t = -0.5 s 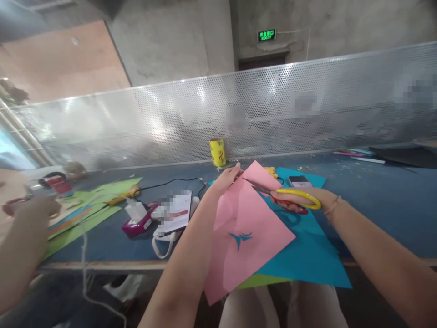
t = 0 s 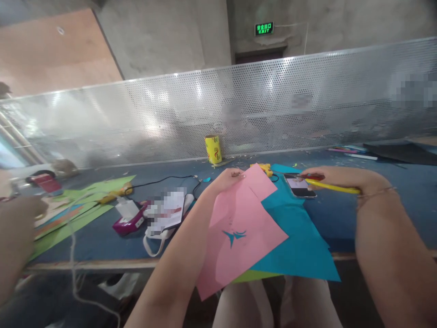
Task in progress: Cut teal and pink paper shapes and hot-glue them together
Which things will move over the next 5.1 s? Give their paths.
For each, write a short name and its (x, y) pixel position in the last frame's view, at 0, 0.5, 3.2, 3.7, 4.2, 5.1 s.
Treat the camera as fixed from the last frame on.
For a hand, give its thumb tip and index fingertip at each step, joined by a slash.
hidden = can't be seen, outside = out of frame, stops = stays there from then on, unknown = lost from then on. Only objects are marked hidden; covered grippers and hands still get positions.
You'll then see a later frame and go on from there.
yellow and red scissors: (313, 182) (306, 189) hidden (307, 189) (298, 180) (262, 179)
large pink paper sheet: (238, 231) (241, 238) (245, 243) (245, 245) (241, 234) (238, 234)
left hand: (246, 178)/(246, 181) (257, 181)/(259, 185) (270, 184)/(261, 193) (271, 184)/(261, 193) (254, 174)/(254, 179) (243, 177)/(236, 186)
right hand: (306, 188)/(296, 181) (307, 198)/(288, 191) unknown

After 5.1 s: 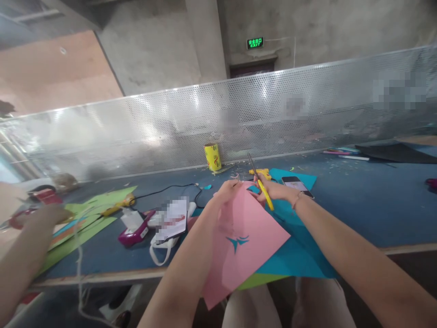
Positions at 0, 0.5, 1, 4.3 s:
yellow and red scissors: (260, 184) (278, 169) (279, 167) (264, 180)
small pink paper piece: hidden (264, 179) (260, 173) (240, 174)
left hand: (242, 183)/(236, 191) (240, 188)/(236, 196) (240, 190)/(238, 190) (243, 177)/(241, 173)
right hand: (258, 201)/(252, 186) (267, 178)/(273, 166) (265, 173)/(274, 165) (255, 176)/(262, 183)

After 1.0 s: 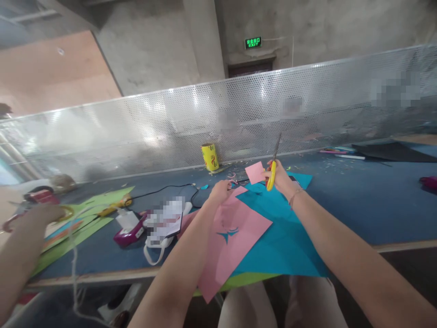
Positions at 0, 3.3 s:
yellow and red scissors: (274, 167) (260, 180)
small pink paper piece: (255, 172) (236, 174)
left hand: (236, 189)/(234, 189) (239, 177)/(237, 173)
right hand: (260, 173)/(269, 164) (250, 176)/(258, 183)

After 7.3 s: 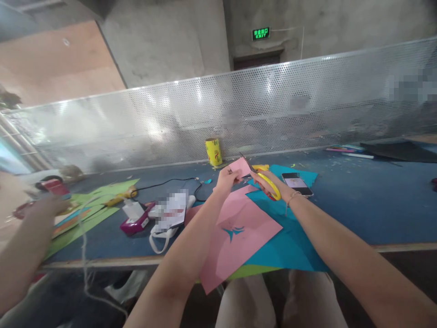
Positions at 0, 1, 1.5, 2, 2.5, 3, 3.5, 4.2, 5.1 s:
small pink paper piece: (240, 168) (242, 172) (247, 174) (248, 176) stops
left hand: (244, 171)/(240, 171) (244, 174)/(243, 171) (250, 177)/(249, 173) (252, 179)/(251, 175) (248, 178)/(249, 173) (245, 180)/(249, 176) (251, 181)/(254, 175) (253, 178)/(253, 176) (252, 182)/(251, 177)
right hand: (250, 172)/(255, 183) (254, 169)/(259, 179) (255, 173)/(258, 176) (254, 169)/(258, 173) (257, 179)/(257, 177) (253, 168)/(254, 173) (249, 173)/(256, 174) (248, 174)/(254, 173) (247, 176)/(255, 176)

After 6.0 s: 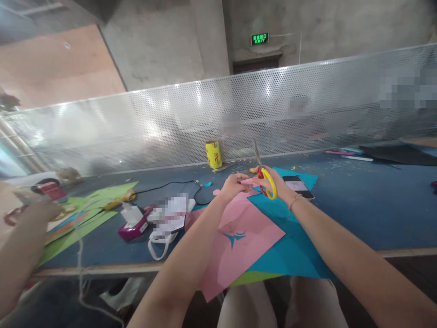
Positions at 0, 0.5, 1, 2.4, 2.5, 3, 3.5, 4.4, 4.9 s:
yellow and red scissors: (263, 174) (265, 171) (267, 170) (273, 168) (272, 168) (257, 185) stops
small pink paper piece: (249, 181) (252, 181) (252, 182) (253, 176) (247, 173) (231, 160) (240, 163) stops
left hand: (250, 189)/(250, 182) (255, 183)/(250, 183) (253, 179)/(248, 184) (253, 179)/(247, 179) (247, 174)/(241, 175) (233, 165)/(227, 167) (241, 168)/(235, 169) stops
right hand: (251, 179)/(255, 174) (252, 178)/(257, 172) (257, 175)/(260, 170) (257, 171)/(265, 164) (257, 170)/(264, 165) (248, 185)/(253, 184) (247, 186)/(251, 185) (248, 184)/(256, 187) (246, 183)/(256, 189)

